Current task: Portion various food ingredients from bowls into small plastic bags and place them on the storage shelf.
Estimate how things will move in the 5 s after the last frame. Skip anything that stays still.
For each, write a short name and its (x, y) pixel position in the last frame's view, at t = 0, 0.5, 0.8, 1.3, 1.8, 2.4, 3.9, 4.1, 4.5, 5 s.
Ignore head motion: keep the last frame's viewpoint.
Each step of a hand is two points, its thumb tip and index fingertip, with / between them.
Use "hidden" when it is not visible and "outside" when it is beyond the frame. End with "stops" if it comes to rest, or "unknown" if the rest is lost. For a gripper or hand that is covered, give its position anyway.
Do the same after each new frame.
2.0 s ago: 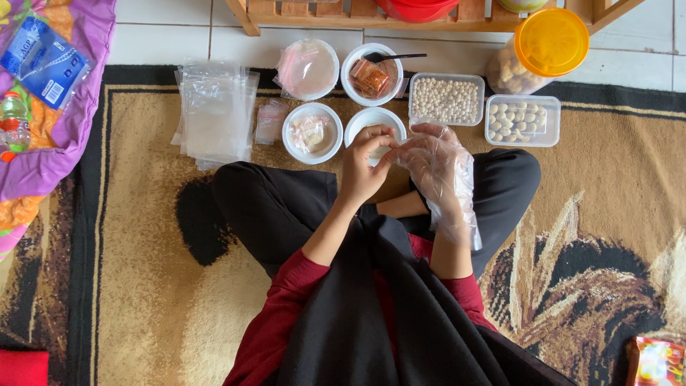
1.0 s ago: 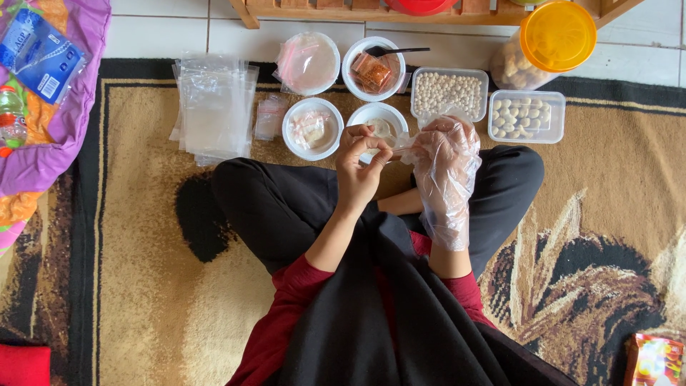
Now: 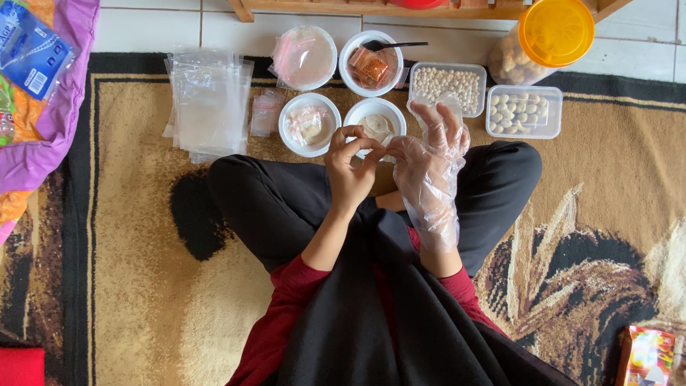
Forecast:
small sachet of red seasoning: (384, 151) (381, 151) (381, 149) (310, 119) (316, 123) stops
small clear plastic bag: hidden hidden hidden hidden hidden hidden (276, 98) (274, 96) (261, 98) (265, 102)
translucent grey plastic spoon: hidden hidden hidden hidden hidden outside hidden hidden (451, 68) hidden
left hand: (385, 146)/(379, 150) (376, 146)/(369, 150) (367, 142)/(361, 145) (297, 103)/(292, 101) (418, 184)/(406, 190) (333, 140)/(337, 142) (278, 108)/(256, 88) (275, 103)/(250, 80) (266, 105)/(239, 77) (275, 107)/(246, 80)
right hand: (379, 146)/(393, 151) (387, 146)/(399, 153) (399, 140)/(407, 150) (420, 159)/(434, 127) (403, 111)/(458, 82) (406, 77)/(376, 41) outside unknown

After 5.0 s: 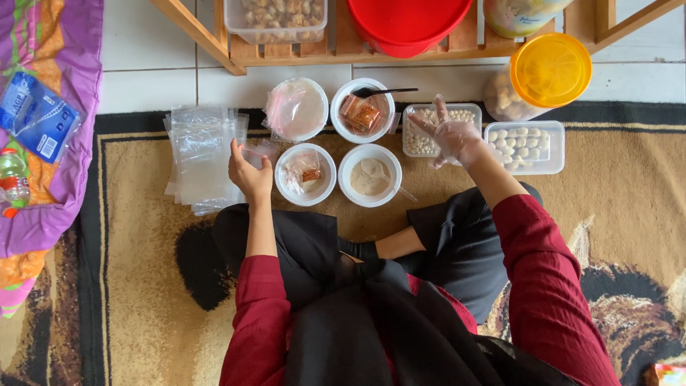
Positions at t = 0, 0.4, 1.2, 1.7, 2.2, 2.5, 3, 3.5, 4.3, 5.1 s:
small clear plastic bag: (254, 157) (254, 156) (256, 162) (349, 184) (371, 199) (374, 204) (380, 210) (377, 209) (379, 218) (390, 225)
translucent grey plastic spoon: hidden hidden (532, 64) (500, 157) (446, 232) (419, 262) (409, 248) (410, 253) (425, 245) (425, 240)
clear rectangular container lid: (441, 130) (442, 129) (553, 77) (547, 75) stops
left hand: (265, 160)/(234, 139) (265, 161)/(237, 140) (266, 161)/(238, 145) (363, 181)/(339, 150) (383, 207)/(370, 172) (387, 211)/(377, 177) (397, 221)/(383, 185) (396, 220)/(382, 191) (395, 224)/(384, 191) (404, 229)/(395, 199)
right hand: (431, 169)/(409, 114) (438, 166)/(420, 113) (511, 111)/(532, 51) (483, 138)/(480, 140) (454, 217)/(456, 208) (413, 253)/(404, 252) (398, 237)/(404, 239) (399, 243)/(410, 246) (425, 247)/(423, 236) (408, 229)/(409, 231)

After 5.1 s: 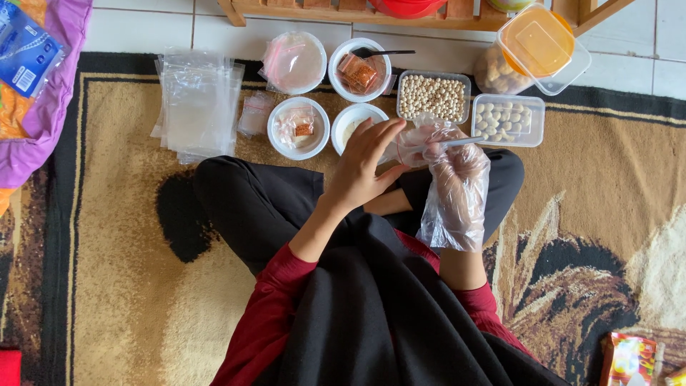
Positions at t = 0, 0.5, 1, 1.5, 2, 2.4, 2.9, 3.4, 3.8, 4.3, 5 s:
small clear plastic bag: (400, 148) (395, 151) (393, 148) (392, 144) (394, 139) (384, 129) (395, 112) (409, 108) (419, 101) (420, 95) (409, 98)
translucent grey plastic spoon: (439, 145) (436, 147) (427, 150) (435, 147) (432, 145) (482, 108) (467, 93) (459, 93) (471, 85) (482, 78) (459, 91)
left hand: (408, 165)/(406, 124) (410, 170)/(405, 130) (408, 163)/(404, 130) (403, 156)/(396, 127) (404, 152)/(399, 121) (392, 140)/(386, 112) (400, 124)/(398, 99) (411, 120)/(410, 100) (421, 111)/(417, 95) (423, 103)/(414, 87) (413, 108)/(407, 90)
right hand: (422, 139)/(421, 147) (418, 139)/(420, 149) (433, 141)/(422, 152) (450, 138)/(447, 142) (432, 134)/(439, 139) (510, 101)/(506, 103) (482, 85)/(481, 84) (480, 87)/(478, 90) (495, 78)/(493, 82) (494, 75)/(493, 75) (475, 87)/(473, 88)

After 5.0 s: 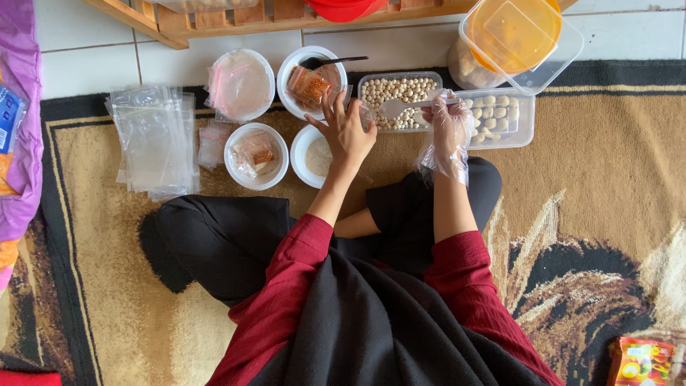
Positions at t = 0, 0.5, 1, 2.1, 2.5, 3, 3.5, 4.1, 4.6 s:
translucent grey plastic spoon: (419, 104) (419, 103) (421, 101) (423, 97) (409, 106) (423, 102) (422, 100) (423, 99) (407, 110)
right hand: (436, 99)/(435, 99) (436, 93)/(435, 96) (437, 93)/(444, 84) (442, 96)/(449, 91) (426, 100)/(432, 98) (437, 97)/(447, 84) (442, 99)/(449, 87) (446, 97)/(456, 86) (421, 104)/(431, 97)

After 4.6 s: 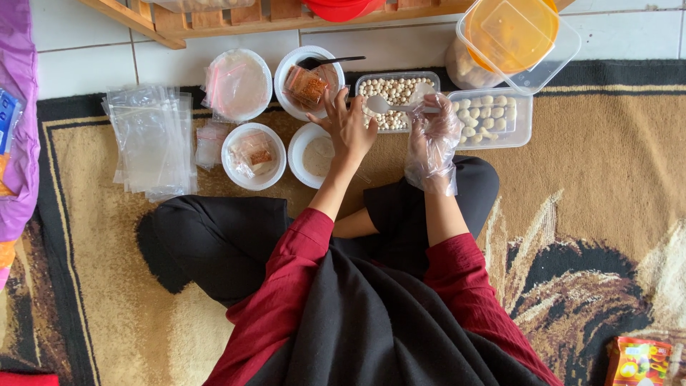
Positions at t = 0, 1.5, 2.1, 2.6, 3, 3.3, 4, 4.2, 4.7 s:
translucent grey plastic spoon: (403, 107) (420, 99) (405, 103) (413, 103) (413, 104) (418, 98) (417, 97) (413, 101) (410, 104)
right hand: (418, 101)/(427, 94) (435, 95)/(445, 89) (416, 98)/(433, 85) (427, 98)/(438, 78) (434, 101)/(443, 85) (440, 96)/(456, 83) (433, 93)/(449, 75) (430, 100)/(437, 83) (431, 100)/(439, 87)

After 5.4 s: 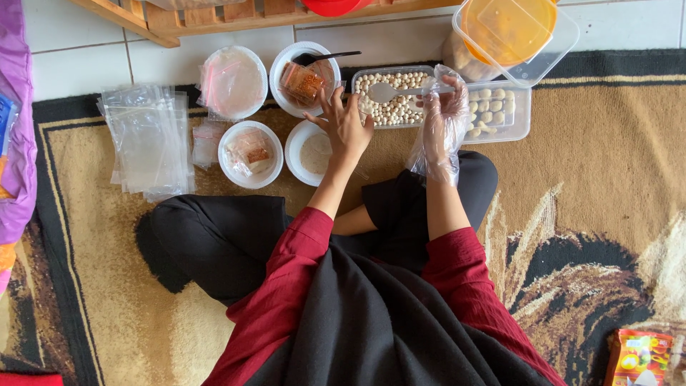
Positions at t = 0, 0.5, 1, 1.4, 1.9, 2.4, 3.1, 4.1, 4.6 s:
small clear plastic bag: (364, 108) (363, 107) (356, 106) (357, 107) (363, 109) (348, 103) (359, 110) (347, 98) (348, 100)
translucent grey plastic spoon: (408, 91) (408, 92) (404, 100) (408, 96) (400, 94) (404, 101) (408, 94) (390, 105) (412, 110)
left hand: (367, 119)/(358, 100) (366, 116)/(355, 98) (361, 115)/(351, 98) (362, 117)/(353, 99) (367, 117)/(357, 99) (355, 113)/(344, 94) (362, 120)/(354, 101) (353, 106)/(341, 88) (353, 107)/(341, 89)
right hand: (432, 91)/(443, 77) (430, 93)/(439, 75) (425, 97)/(430, 83) (433, 94)/(439, 83) (420, 91)/(424, 81) (423, 96)/(423, 86) (433, 94)/(438, 84) (408, 100)/(407, 91) (440, 101)/(440, 94)

